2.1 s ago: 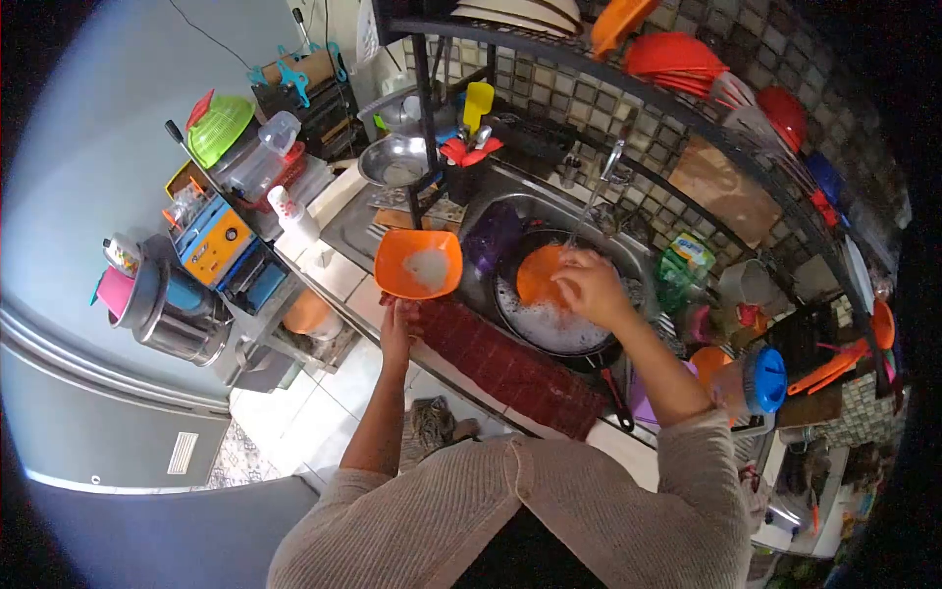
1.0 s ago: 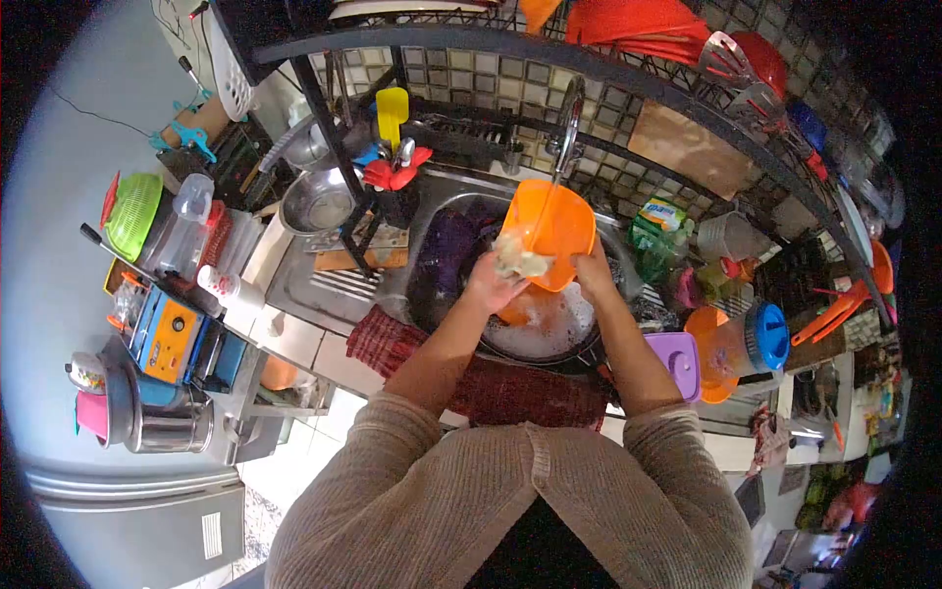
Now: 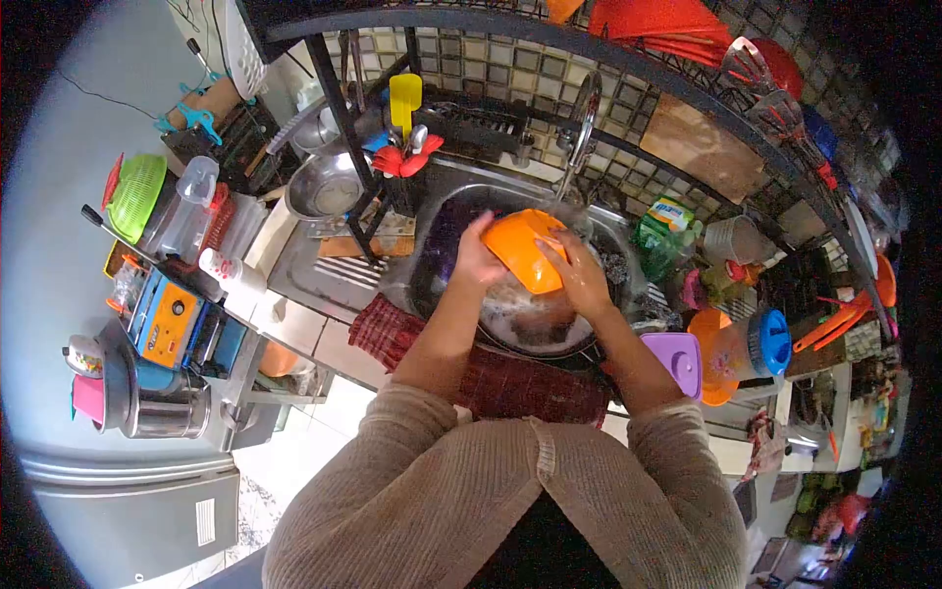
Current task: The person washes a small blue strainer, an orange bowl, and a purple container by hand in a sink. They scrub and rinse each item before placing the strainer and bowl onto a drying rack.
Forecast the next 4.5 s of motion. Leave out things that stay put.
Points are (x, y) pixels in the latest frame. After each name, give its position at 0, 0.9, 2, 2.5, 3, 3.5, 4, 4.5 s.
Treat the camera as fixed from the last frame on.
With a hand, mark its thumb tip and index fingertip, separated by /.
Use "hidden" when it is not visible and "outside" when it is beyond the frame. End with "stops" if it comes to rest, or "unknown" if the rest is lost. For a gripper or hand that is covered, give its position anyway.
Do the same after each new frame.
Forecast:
orange square plastic bowl: (527, 249) (563, 238) (497, 258) (498, 269) (516, 288) (498, 280) (490, 273) (522, 308)
dark gray scouring pad: hidden hidden hidden (662, 287) (536, 296) (491, 320) (485, 318) (504, 289)
left hand: (484, 211)/(521, 216) (512, 216)/(537, 220) (485, 278)/(472, 238) (479, 287)/(459, 252) (499, 309)/(478, 276) (455, 287)/(462, 279) (451, 288)/(456, 278) (481, 291)/(491, 284)
right hand: (551, 269)/(541, 241) (602, 212)/(595, 223) (653, 258)/(653, 249) (665, 289)/(677, 277) (545, 302)/(533, 287) (494, 330)/(488, 312) (494, 332)/(494, 328) (520, 296)/(506, 286)

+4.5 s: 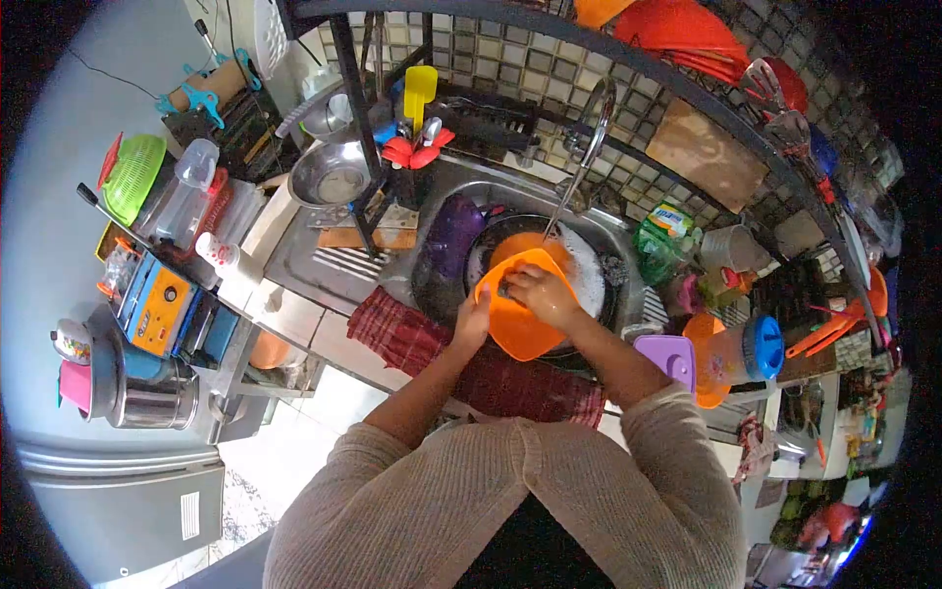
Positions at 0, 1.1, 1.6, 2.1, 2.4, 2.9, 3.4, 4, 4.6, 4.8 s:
orange square plastic bowl: (524, 306) (521, 286) (528, 300) (530, 290) (526, 291) (568, 256) (557, 239) (514, 239) (534, 224) (524, 228)
dark gray scouring pad: (508, 286) (507, 326) (496, 270) (495, 282) (531, 327) (696, 291) stops
left hand: (484, 287)/(493, 281) (463, 279)/(487, 272) (488, 287)/(496, 286) (483, 288)/(482, 277) (490, 293)/(486, 272) (540, 260)/(532, 224) (529, 234)/(527, 203) (502, 250)/(484, 228) (508, 230)/(495, 213) (488, 240)/(480, 232)
right hand: (524, 293)/(509, 284) (497, 329)/(492, 320) (508, 287)/(504, 281) (499, 280)/(490, 275) (536, 323)/(538, 316) (710, 284)/(718, 281) (607, 252)/(606, 237) (531, 257)/(532, 231) (559, 236)/(551, 233) (555, 251)/(551, 231)

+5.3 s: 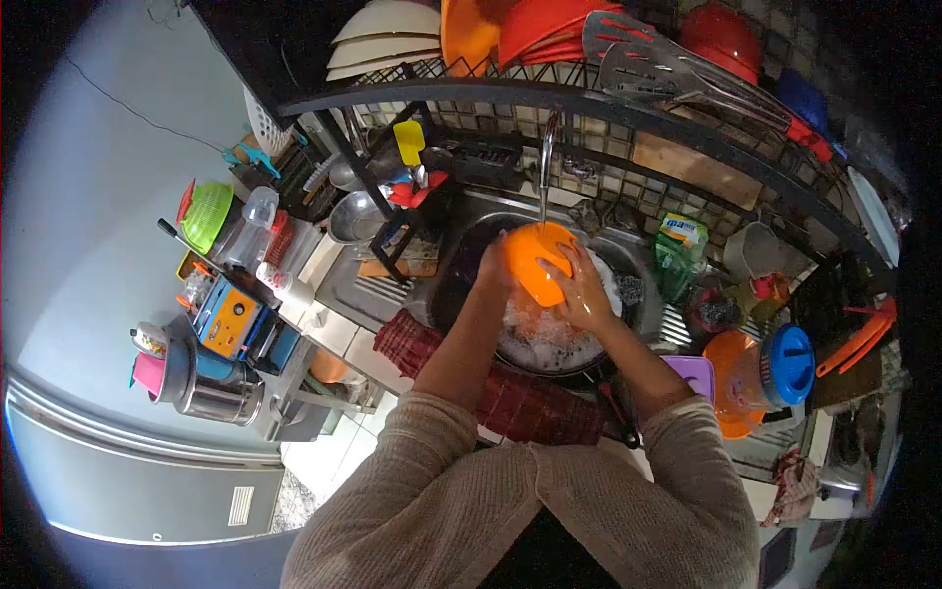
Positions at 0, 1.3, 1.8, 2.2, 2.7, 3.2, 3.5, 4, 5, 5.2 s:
orange square plastic bowl: (540, 262) (546, 242) (532, 244) (523, 250) (513, 259) (563, 237) (566, 246) (532, 244) (517, 266) (519, 259)
left hand: (503, 231)/(524, 229) (512, 241)/(519, 242) (497, 245)/(493, 228) (493, 245)/(487, 232) (501, 287)/(491, 257) (520, 222)/(545, 221) (524, 213)/(553, 216) (491, 235)/(524, 245) (514, 287)/(508, 268) (507, 285)/(500, 265)
right hand: (556, 293)/(545, 259) (524, 240)/(519, 249) (511, 259)/(509, 265) (534, 261)/(544, 218) (558, 260)/(553, 257) (605, 270)/(592, 223) (594, 281)/(593, 234) (540, 226)/(560, 234) (515, 191)/(491, 200) (535, 188)/(517, 191)

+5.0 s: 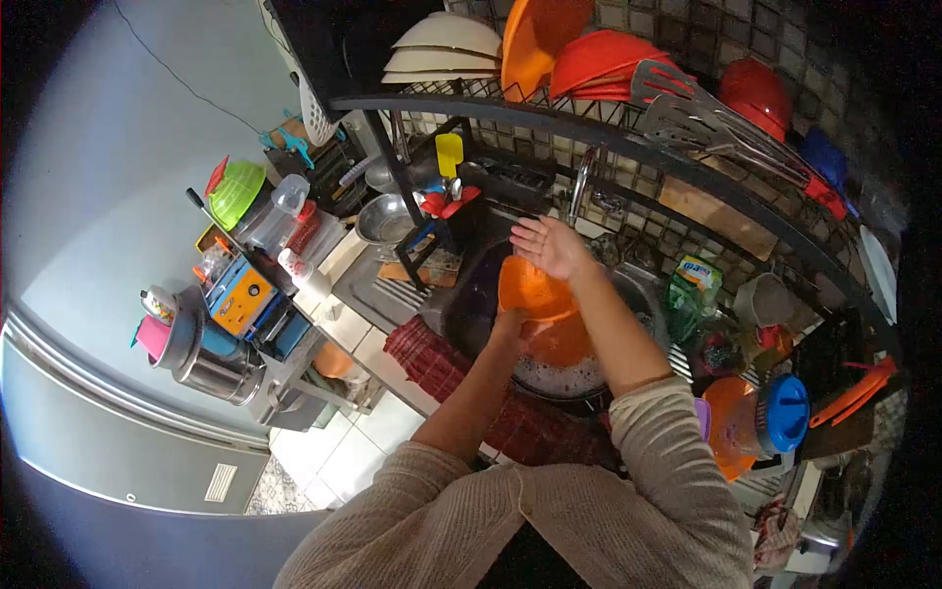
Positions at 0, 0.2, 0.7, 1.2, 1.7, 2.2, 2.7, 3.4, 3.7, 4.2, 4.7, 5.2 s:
orange square plastic bowl: (536, 289) (539, 282) (571, 300) (535, 268) (516, 274) (560, 281) (573, 282) (557, 275) (550, 267) (541, 279) (548, 270) (561, 288)
left hand: (530, 308)/(527, 290) (524, 305)/(519, 285) (557, 299)/(540, 268) (521, 289)/(498, 258) (502, 309)/(491, 298) (532, 262)/(554, 260) (528, 267)/(541, 266) (521, 276)/(536, 275) (531, 274)/(521, 253) (525, 283)/(522, 261) (527, 290)/(519, 282) (509, 250)/(551, 254)
right hand: (545, 216)/(520, 222) (563, 215)/(546, 216) (547, 250)/(531, 257) (567, 273)/(574, 282) (552, 272)/(552, 261) (593, 310)/(567, 287) (609, 265)/(588, 271) (534, 298)/(529, 296) (561, 234)/(548, 239) (544, 250)/(535, 254) (578, 277)/(589, 266) (594, 310)/(596, 271)

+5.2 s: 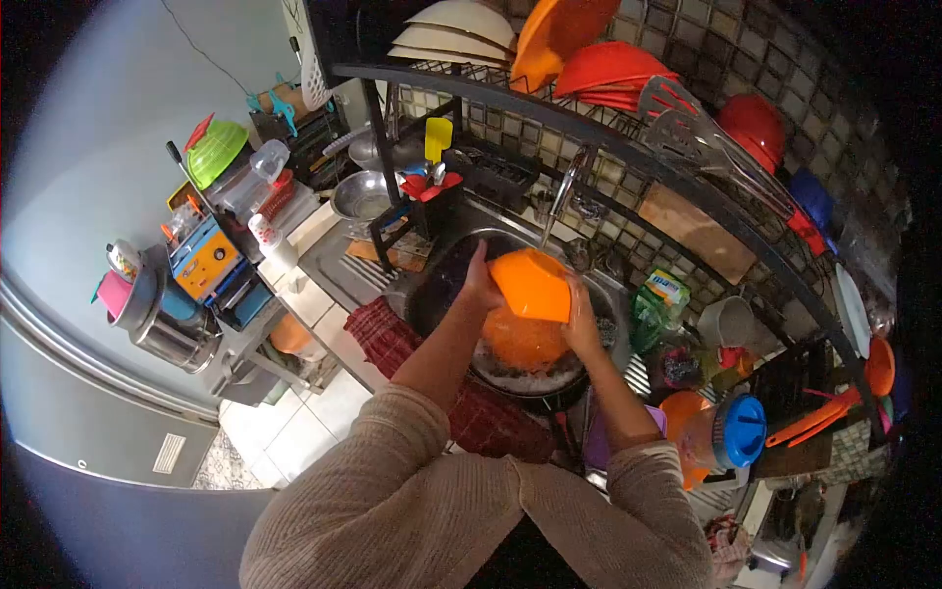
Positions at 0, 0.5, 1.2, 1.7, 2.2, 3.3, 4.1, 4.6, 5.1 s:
orange square plastic bowl: (531, 284) (510, 288) (541, 269) (540, 271) (502, 277) (559, 268) (536, 298) (569, 269) (559, 277)
left hand: (484, 241)/(525, 250) (457, 265)/(490, 262) (507, 252)/(524, 255) (516, 258)/(514, 238) (479, 268)/(476, 259) (523, 270)/(521, 245) (521, 332)/(525, 335) (557, 299)/(564, 286) (527, 271)/(534, 274)
right hand: (561, 310)/(568, 272) (543, 256)/(558, 258) (575, 263)/(572, 261) (588, 213)/(591, 204) (511, 234)/(522, 256) (563, 291)/(569, 282) (557, 270)/(547, 252) (599, 255)/(602, 234) (588, 285)/(577, 283)

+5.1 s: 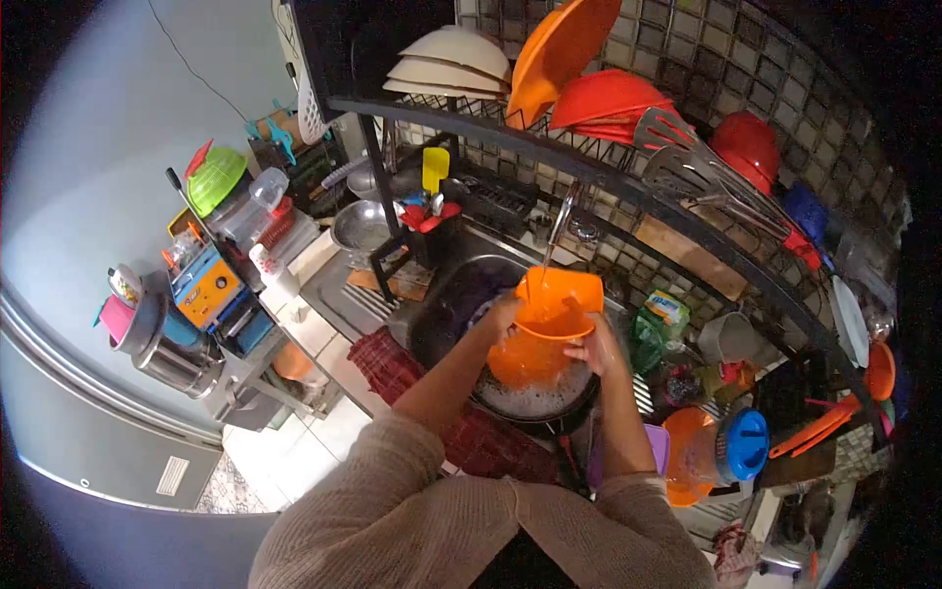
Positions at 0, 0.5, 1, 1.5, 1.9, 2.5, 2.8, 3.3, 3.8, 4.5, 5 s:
orange square plastic bowl: (559, 303) (514, 290) (525, 266) (558, 294) (507, 294) (552, 295) (553, 286) (529, 276) (512, 276) (574, 320) (607, 351)
left hand: (527, 298)/(534, 301) (441, 311)/(454, 313) (461, 295)/(484, 298) (530, 265)/(539, 272) (460, 294)/(481, 286) (522, 289)/(515, 258) (473, 299)/(462, 305) (421, 334)/(413, 348) (409, 324)/(404, 340) (555, 324)/(559, 321) (593, 304)/(586, 305)
right hand: (587, 311)/(577, 308) (533, 318)/(529, 297) (552, 287)/(529, 261) (575, 335)/(593, 297) (545, 265)/(535, 273) (569, 328)/(563, 313) (548, 312)/(545, 307) (530, 303)/(524, 296) (548, 291)/(535, 255) (580, 363)/(615, 338) (629, 384)/(653, 363)

